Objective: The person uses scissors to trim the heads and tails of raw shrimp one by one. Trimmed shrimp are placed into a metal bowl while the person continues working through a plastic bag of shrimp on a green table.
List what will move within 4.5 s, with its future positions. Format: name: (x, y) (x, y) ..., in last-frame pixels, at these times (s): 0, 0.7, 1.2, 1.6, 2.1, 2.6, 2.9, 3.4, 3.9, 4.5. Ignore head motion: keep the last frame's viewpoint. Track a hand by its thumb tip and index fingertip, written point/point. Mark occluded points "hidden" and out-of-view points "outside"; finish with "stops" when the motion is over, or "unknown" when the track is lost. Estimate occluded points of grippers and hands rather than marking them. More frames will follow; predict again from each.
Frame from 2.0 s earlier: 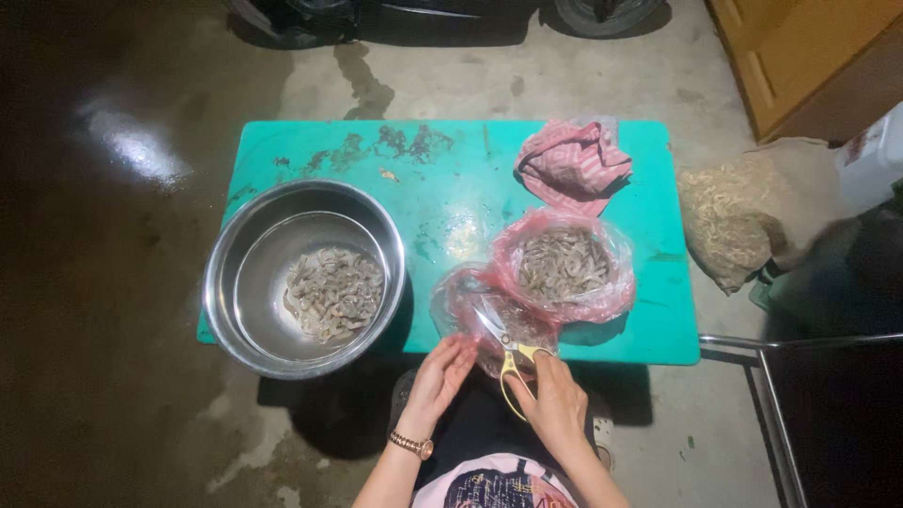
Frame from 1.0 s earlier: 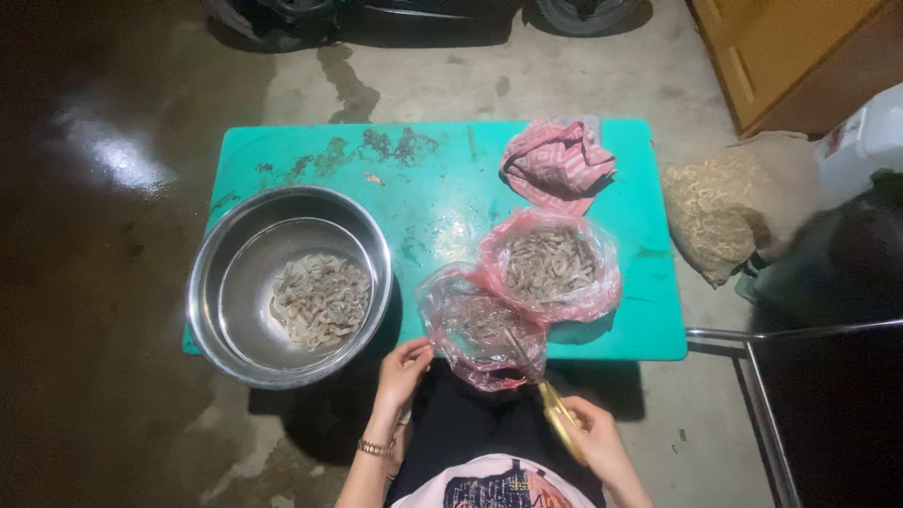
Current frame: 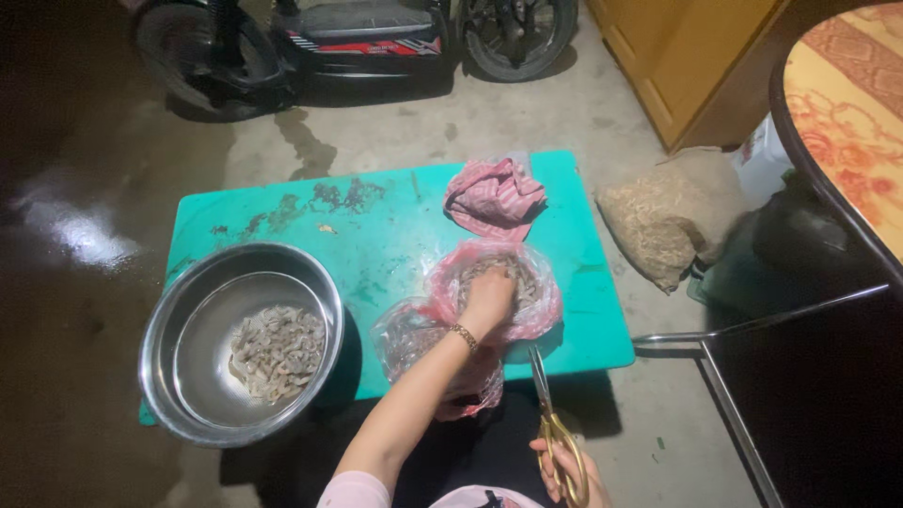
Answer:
gold-handled scissors: (547, 416) (529, 405) (476, 411) (477, 405) (486, 398) (492, 426) (488, 419) (497, 411) (481, 404) (481, 398)
small raw shrimp: hidden (461, 294) (437, 360) (438, 360) (340, 342) hidden hidden hidden hidden hidden
small raw shrimp: hidden hidden hidden hidden hidden hidden hidden (455, 300) (445, 360) (431, 361)
left hand: (505, 286)/(507, 284) (460, 296)/(458, 285) (433, 363)/(433, 355) (435, 363)/(435, 358) (338, 353)/(335, 338) (497, 309)/(500, 298) (521, 288)/(523, 284) (455, 312)/(450, 299) (440, 365)/(442, 359) (427, 360)/(425, 350)
right hand: (558, 445)/(538, 446) (532, 435)/(518, 423) (475, 442)/(469, 423) (477, 426)/(472, 431) (492, 418)/(483, 425) (487, 434)/(482, 441) (489, 438)/(485, 444) (499, 437)/(489, 429) (482, 433)/(474, 423) (488, 419)/(479, 424)

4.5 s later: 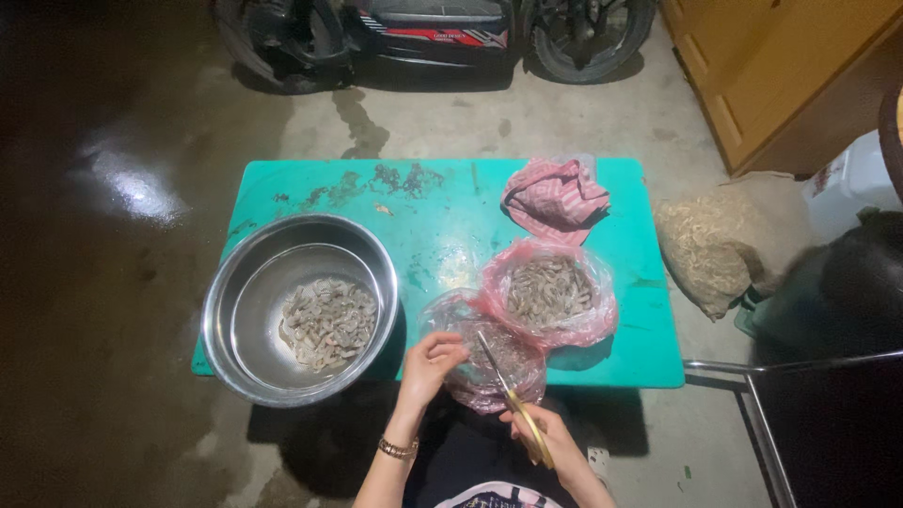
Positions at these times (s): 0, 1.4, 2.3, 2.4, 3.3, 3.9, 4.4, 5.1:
small raw shrimp: hidden hidden (535, 262) (514, 264) (468, 350) (416, 328) hidden hidden
left hand: (464, 352)/(462, 341) (526, 265)/(528, 265) (530, 268)/(531, 262) (509, 268)/(512, 262) (464, 350)/(462, 340) (405, 330)/(407, 321) (504, 299)/(508, 289) (522, 278)/(517, 265)

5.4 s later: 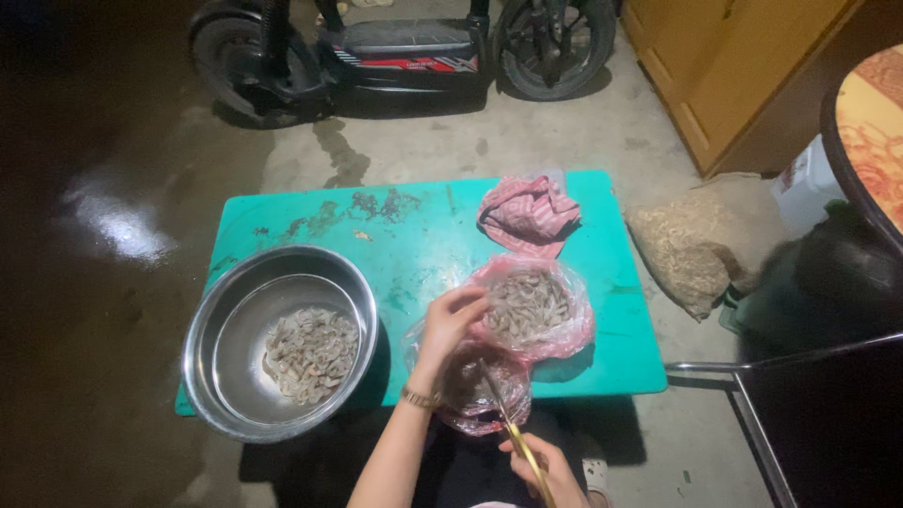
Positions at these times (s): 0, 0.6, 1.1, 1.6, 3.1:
gold-handled scissors: (512, 429) (497, 423) (499, 411) (508, 413) (525, 417)
small raw shrimp: (487, 298) (462, 380) (449, 371) hidden hidden
left hand: (483, 304)/(485, 295) (456, 381)/(458, 375) (443, 374)/(444, 367) (402, 339)/(395, 322) (536, 281)/(533, 281)
right hand: (512, 461)/(504, 448) (494, 460)/(491, 439) (504, 434)/(494, 437) (514, 438)/(502, 444) (522, 442)/(514, 445)

